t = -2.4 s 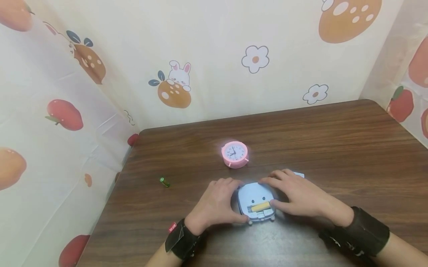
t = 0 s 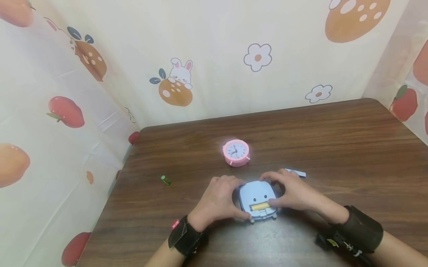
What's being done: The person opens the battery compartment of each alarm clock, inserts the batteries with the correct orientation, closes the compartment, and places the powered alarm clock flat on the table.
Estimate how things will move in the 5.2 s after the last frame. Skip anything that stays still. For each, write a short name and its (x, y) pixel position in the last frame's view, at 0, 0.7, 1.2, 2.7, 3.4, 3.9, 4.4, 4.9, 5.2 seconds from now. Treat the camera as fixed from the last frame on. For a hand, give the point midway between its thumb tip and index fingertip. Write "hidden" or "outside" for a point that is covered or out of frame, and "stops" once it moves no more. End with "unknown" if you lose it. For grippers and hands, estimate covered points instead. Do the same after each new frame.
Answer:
blue battery cover: (297, 173) (297, 173) (296, 174) (285, 172) (273, 194) (259, 206) stops
right hand: (264, 193) (277, 176) (291, 175) (291, 175) (278, 193) (267, 211) (265, 211) stops

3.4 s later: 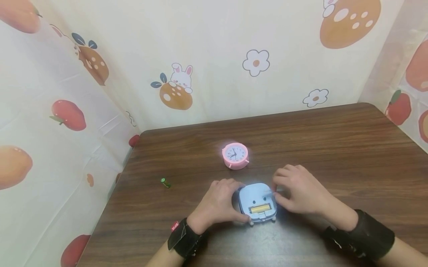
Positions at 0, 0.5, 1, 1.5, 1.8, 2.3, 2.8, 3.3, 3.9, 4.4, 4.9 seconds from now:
blue battery cover: (270, 195) (257, 206) (255, 208) (255, 209) (255, 209) (259, 208) stops
right hand: (276, 195) (266, 213) (263, 213) (262, 214) (262, 214) (259, 199) (259, 199) (259, 197) (259, 198) (264, 195) (268, 202)

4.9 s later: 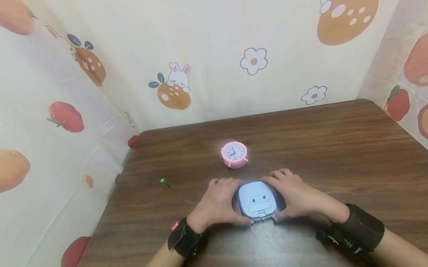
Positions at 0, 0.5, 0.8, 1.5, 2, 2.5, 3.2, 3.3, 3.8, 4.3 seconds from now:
right hand: (267, 200) (266, 200) (267, 199) (263, 198) (257, 198) (256, 201) (262, 204) (262, 204) (262, 204) (261, 201)

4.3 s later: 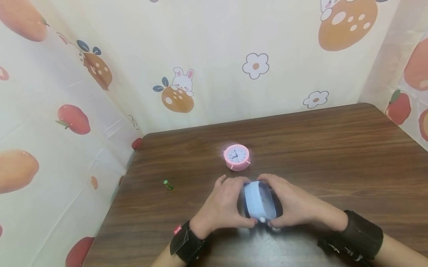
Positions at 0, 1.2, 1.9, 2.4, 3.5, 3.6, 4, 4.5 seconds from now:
left hand: (256, 202) (257, 208) (255, 208) (254, 210) (235, 185) (233, 182) (228, 170) (230, 161)
right hand: (263, 203) (266, 205) (264, 205) (263, 206) (275, 181) (276, 179) (269, 169) (253, 157)

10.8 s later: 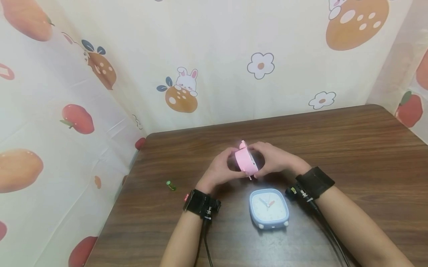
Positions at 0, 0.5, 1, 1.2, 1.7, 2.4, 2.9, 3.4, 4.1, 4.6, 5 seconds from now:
right hand: (251, 163) (250, 163) (250, 166) (250, 165) (249, 166) (247, 167) (247, 169) (248, 163) (246, 170) stops

